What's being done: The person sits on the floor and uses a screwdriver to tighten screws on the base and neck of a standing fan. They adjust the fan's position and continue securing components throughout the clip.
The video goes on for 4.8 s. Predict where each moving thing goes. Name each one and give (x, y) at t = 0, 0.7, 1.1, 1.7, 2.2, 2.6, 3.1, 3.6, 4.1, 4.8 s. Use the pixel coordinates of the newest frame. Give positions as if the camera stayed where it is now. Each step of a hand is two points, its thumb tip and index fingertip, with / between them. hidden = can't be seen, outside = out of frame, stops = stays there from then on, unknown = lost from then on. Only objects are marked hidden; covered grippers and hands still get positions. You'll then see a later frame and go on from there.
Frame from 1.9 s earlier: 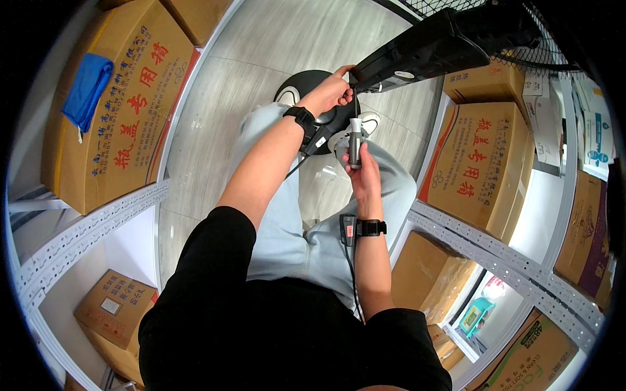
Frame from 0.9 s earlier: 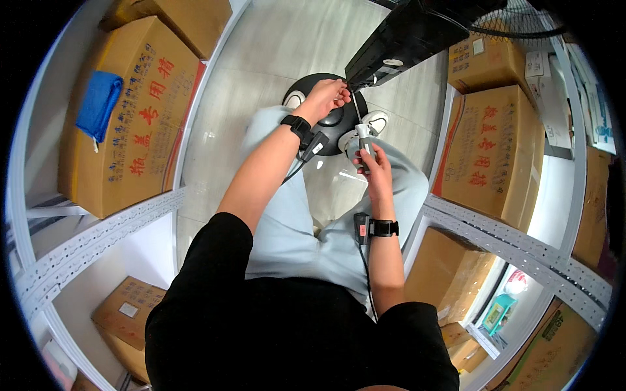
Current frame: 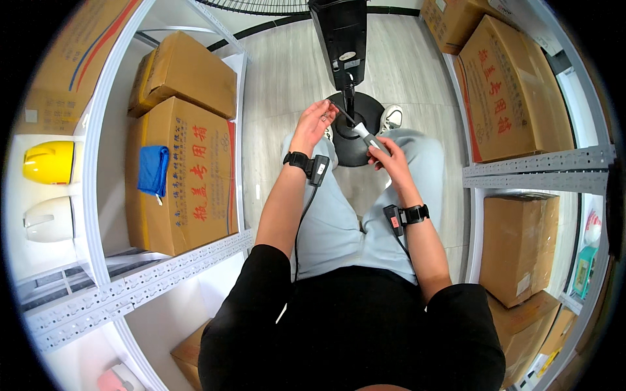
gray and white screwdriver: (364, 133) (365, 136) (366, 136) (412, 80) (417, 53) (404, 43) (406, 34) (402, 31) (393, 35) (395, 36)
handful of small screws: (324, 118) (323, 116) (325, 119) (357, 45) hidden hidden hidden hidden hidden hidden
left hand: (325, 101)/(329, 103) (325, 100)/(329, 100) (325, 101)/(329, 103) (351, 20)/(368, 28) (345, 4)/outside (352, 6)/outside (347, 7)/outside stops
right hand: (371, 148)/(370, 142) (372, 150)/(372, 143) (372, 151)/(377, 141) (415, 102)/(422, 95) (422, 72)/(430, 71) (409, 60)/(421, 62) (416, 48)/(427, 44) (414, 43)/(425, 37) (395, 46)/(404, 46) (400, 47)/(413, 45)

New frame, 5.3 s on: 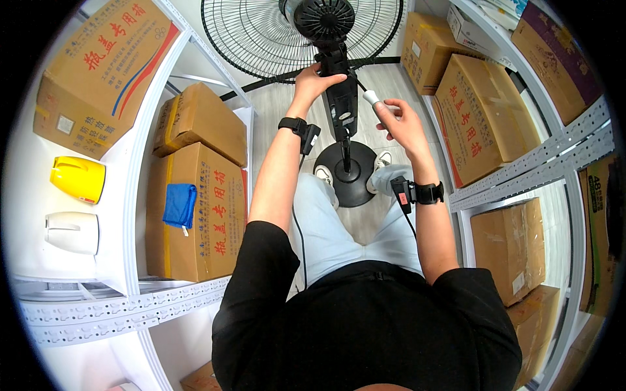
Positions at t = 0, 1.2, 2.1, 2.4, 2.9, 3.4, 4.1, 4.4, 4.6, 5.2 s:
gray and white screwdriver: (374, 100) (373, 99) (373, 98) (375, 99) (372, 97) (372, 98) (373, 99) (371, 96) (373, 98) (393, 121)
left hand: (342, 78)/(326, 69) (343, 79)/(327, 69) (343, 79)/(324, 69) (344, 78)/(326, 70) (340, 78)/(323, 70) (342, 79)/(326, 70) (342, 79)/(325, 70) (341, 78)/(325, 70) (344, 79)/(329, 70) (312, 99)/(315, 98)
right hand: (378, 108)/(384, 102) (380, 109)/(387, 102) (382, 106)/(387, 102) (381, 109)/(387, 101) (385, 102)/(386, 100) (381, 105)/(388, 100) (379, 105)/(384, 101) (380, 102)/(383, 99) (381, 103)/(382, 101) (397, 135)/(399, 126)

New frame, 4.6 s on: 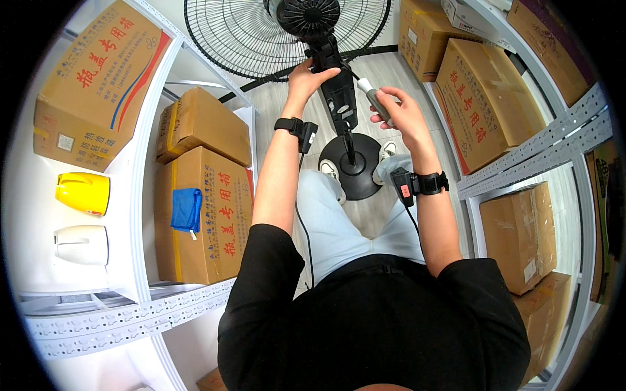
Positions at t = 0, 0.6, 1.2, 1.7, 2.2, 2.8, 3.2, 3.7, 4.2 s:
gray and white screwdriver: (368, 89) (391, 110) (373, 164) (377, 166) (376, 168) (377, 169) (381, 167) (381, 153) (377, 151)
handful of small screws: hidden hidden (343, 151) (350, 150) (352, 152) (352, 152) (355, 149) (355, 140) (354, 140)
left hand: (337, 72)/(322, 64) (308, 95)/(310, 93) (340, 139)/(345, 142) (345, 139)/(352, 141) (350, 142)/(356, 140) (350, 141)/(355, 141) (354, 138)/(359, 138) (353, 128)/(359, 129) (353, 128)/(358, 128)
right hand: (376, 94)/(378, 91) (395, 125)/(398, 115) (379, 172)/(378, 166) (382, 174)/(381, 168) (380, 176)/(380, 170) (381, 178)/(382, 171) (385, 176)/(385, 169) (385, 161)/(386, 155) (380, 159)/(383, 151)

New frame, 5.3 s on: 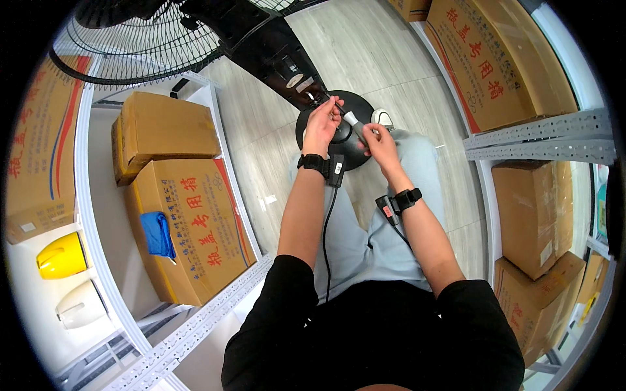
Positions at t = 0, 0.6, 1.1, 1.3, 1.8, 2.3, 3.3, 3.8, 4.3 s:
left hand: (330, 98)/(337, 97) (329, 99)/(336, 96) (275, 99)/(278, 99) (253, 97)/(261, 92) (250, 98)/(258, 93) (254, 98)/(260, 94) (262, 98)/(266, 92) stops
right hand: (362, 128)/(363, 130) (359, 134)/(364, 127) (350, 143)/(358, 135) (351, 142)/(359, 134) (355, 134)/(352, 139) (357, 131)/(351, 135) (355, 132)/(351, 138) (358, 130)/(351, 136) (357, 131)/(354, 133)

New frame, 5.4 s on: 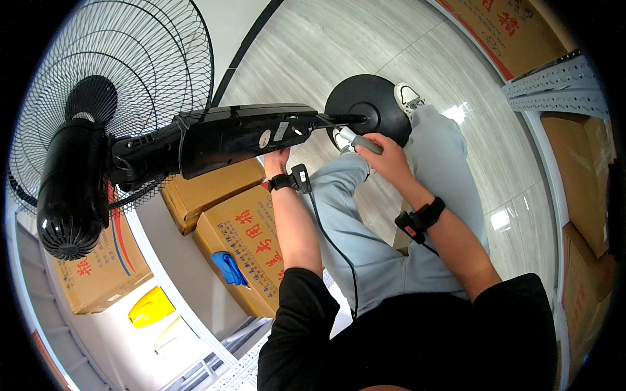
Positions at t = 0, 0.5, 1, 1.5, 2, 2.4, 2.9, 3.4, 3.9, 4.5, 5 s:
gray and white screwdriver: (353, 138) (352, 136) (361, 133) (367, 167) (364, 169) (362, 171) (355, 171) (339, 166) (324, 161) stops
left hand: (269, 129)/(273, 123) (283, 131)/(286, 131) (302, 147)/(309, 145) (302, 139)/(310, 132) (305, 139)/(311, 132) (299, 140)/(305, 137) (299, 137)/(305, 132) (292, 139)/(296, 128) (292, 141)/(296, 128) (293, 142)/(299, 131) (296, 140)/(302, 131)
right hand: (360, 144)/(364, 134) (360, 139)/(363, 138) (370, 140)/(373, 133) (378, 179)/(380, 164) (374, 181)/(378, 164) (372, 185)/(374, 166) (367, 188)/(369, 168) (349, 184)/(353, 164) (332, 170)/(334, 158) (335, 170)/(340, 158) (339, 169)/(343, 157)

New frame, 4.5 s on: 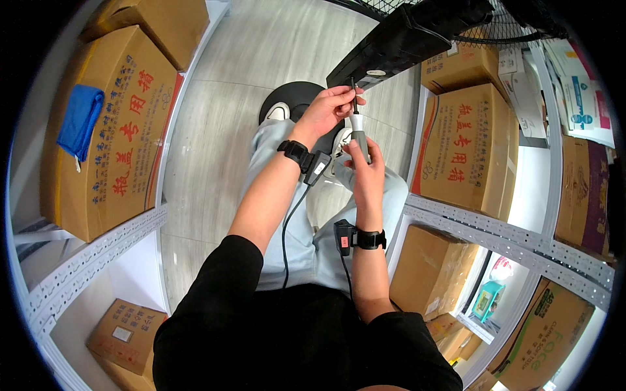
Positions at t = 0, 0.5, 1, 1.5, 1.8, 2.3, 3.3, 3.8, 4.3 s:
left hand: (351, 91)/(360, 92) (351, 92)/(360, 94) (352, 91)/(360, 93) (344, 90)/(353, 92) (340, 97)/(348, 93) (337, 92)/(344, 95) (342, 91)/(346, 91) stops
right hand: (362, 140)/(360, 136) (364, 142)/(362, 138) (366, 140)/(362, 135) (366, 139)/(361, 135) (366, 139)/(360, 134) (368, 138)/(362, 135) (367, 137)/(359, 135) (377, 137)/(363, 135) (377, 137)/(361, 134)

